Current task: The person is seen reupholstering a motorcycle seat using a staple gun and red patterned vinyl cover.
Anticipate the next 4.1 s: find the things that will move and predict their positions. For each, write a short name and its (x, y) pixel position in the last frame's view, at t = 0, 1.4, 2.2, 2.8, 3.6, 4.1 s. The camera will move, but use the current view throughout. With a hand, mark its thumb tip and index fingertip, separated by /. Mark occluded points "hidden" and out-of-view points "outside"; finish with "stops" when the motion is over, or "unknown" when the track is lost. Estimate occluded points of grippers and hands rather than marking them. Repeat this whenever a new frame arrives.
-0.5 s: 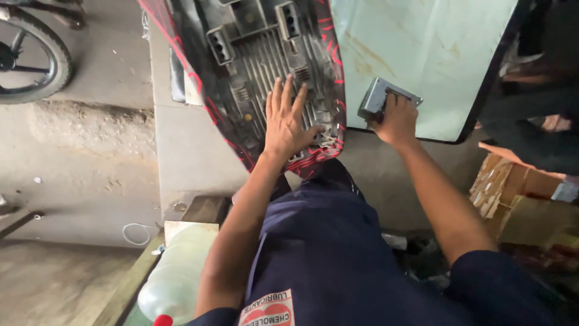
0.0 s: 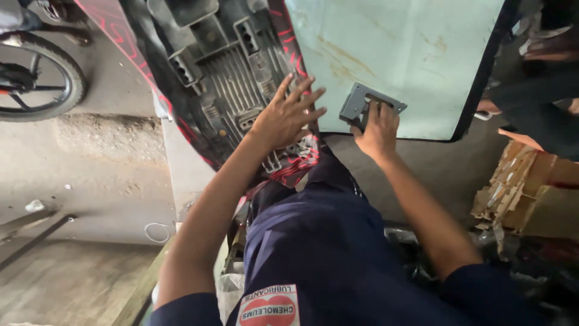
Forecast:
grey metal staple gun: (369, 105) (403, 189) (395, 128) (409, 63) hidden hidden
motorcycle seat with red patterned cover: (222, 81) (225, 79) outside stops
left hand: (310, 135)/(324, 105) (319, 144)/(337, 128) (376, 112)/(367, 115) (413, 41)/(403, 38) outside outside
right hand: (353, 129)/(372, 100) (424, 198)/(409, 188) (442, 159)/(443, 150) (539, 88)/(542, 75) outside outside

